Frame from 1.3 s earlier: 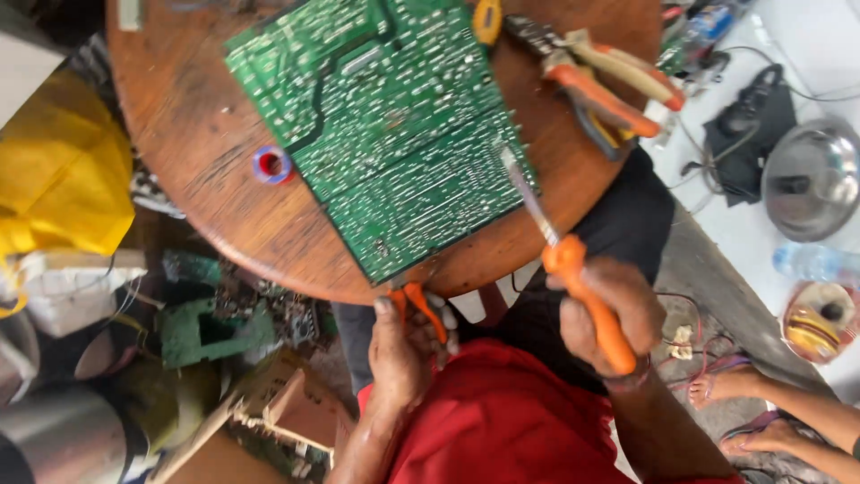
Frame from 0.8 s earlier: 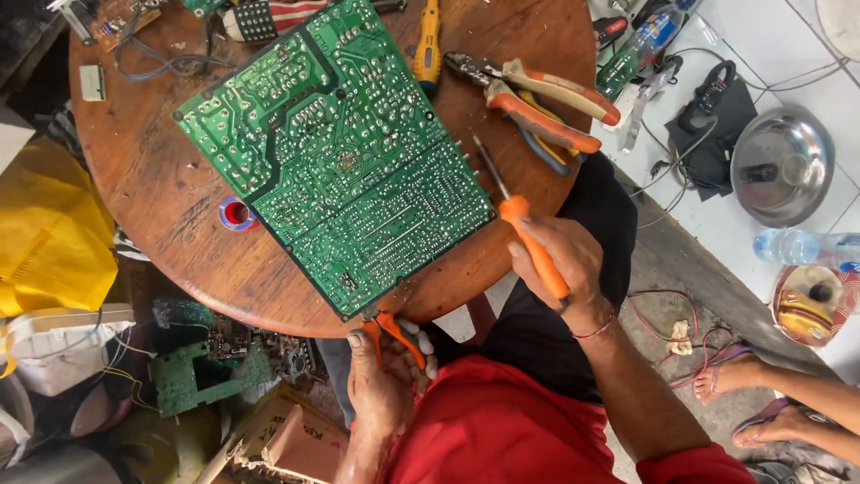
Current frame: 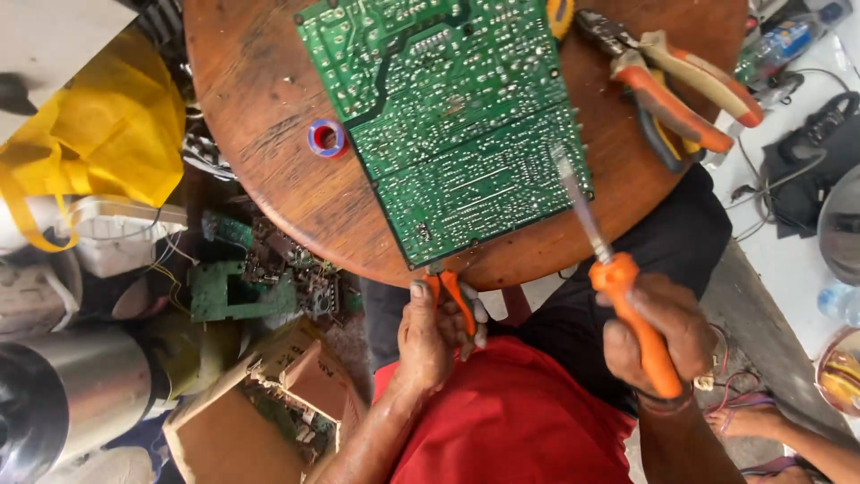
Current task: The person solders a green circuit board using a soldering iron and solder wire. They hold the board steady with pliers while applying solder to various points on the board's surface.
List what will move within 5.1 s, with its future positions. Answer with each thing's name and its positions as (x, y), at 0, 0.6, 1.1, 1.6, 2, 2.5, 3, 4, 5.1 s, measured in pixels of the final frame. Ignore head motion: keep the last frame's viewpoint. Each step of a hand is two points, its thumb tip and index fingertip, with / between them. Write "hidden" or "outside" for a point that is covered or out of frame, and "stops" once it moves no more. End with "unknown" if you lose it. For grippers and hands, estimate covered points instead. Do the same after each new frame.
orange-handled soldering iron: (618, 285) (741, 240) (744, 89) (712, 237) (528, 336) (514, 332) (510, 330) (531, 307) (553, 297)
right hand: (616, 325)/(637, 298) (766, 271)/(780, 236) (694, 58)/(721, 87) (757, 272)/(744, 224) (529, 369)/(537, 342) (517, 364)/(524, 338) (513, 360)/(520, 333) (546, 331)/(544, 300) (574, 314)/(567, 293)

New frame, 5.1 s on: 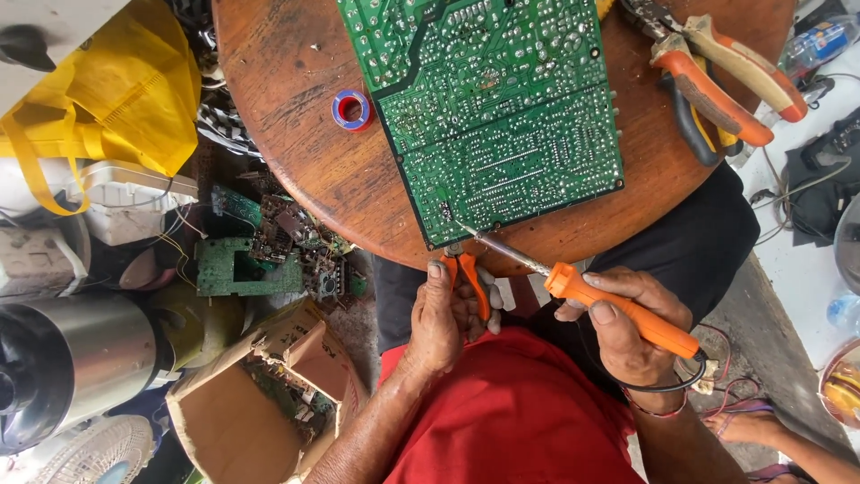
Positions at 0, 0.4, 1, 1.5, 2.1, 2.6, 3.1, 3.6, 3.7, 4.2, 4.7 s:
orange-handled soldering iron: (574, 286) (565, 282) (554, 278) (517, 311) (533, 311) (526, 311) (527, 307) (524, 305) (542, 301) (525, 315) (541, 293)
left hand: (430, 265)/(491, 279) (431, 265)/(491, 279) (430, 264)/(489, 279) (431, 266)/(489, 279) (428, 262)/(489, 281) (431, 262)/(495, 286) (431, 262)/(492, 280) (429, 263)/(489, 281) (431, 262)/(489, 281) (431, 261)/(495, 296) (431, 264)/(489, 280)
right hand: (595, 305)/(588, 284) (583, 299)/(579, 279) (565, 300)/(566, 274) (514, 334)/(517, 315) (534, 340)/(544, 317) (524, 337)/(536, 320) (532, 332)/(531, 321) (526, 327)/(524, 319) (533, 328)/(546, 314) (524, 337)/(533, 326) (534, 318)/(536, 311)

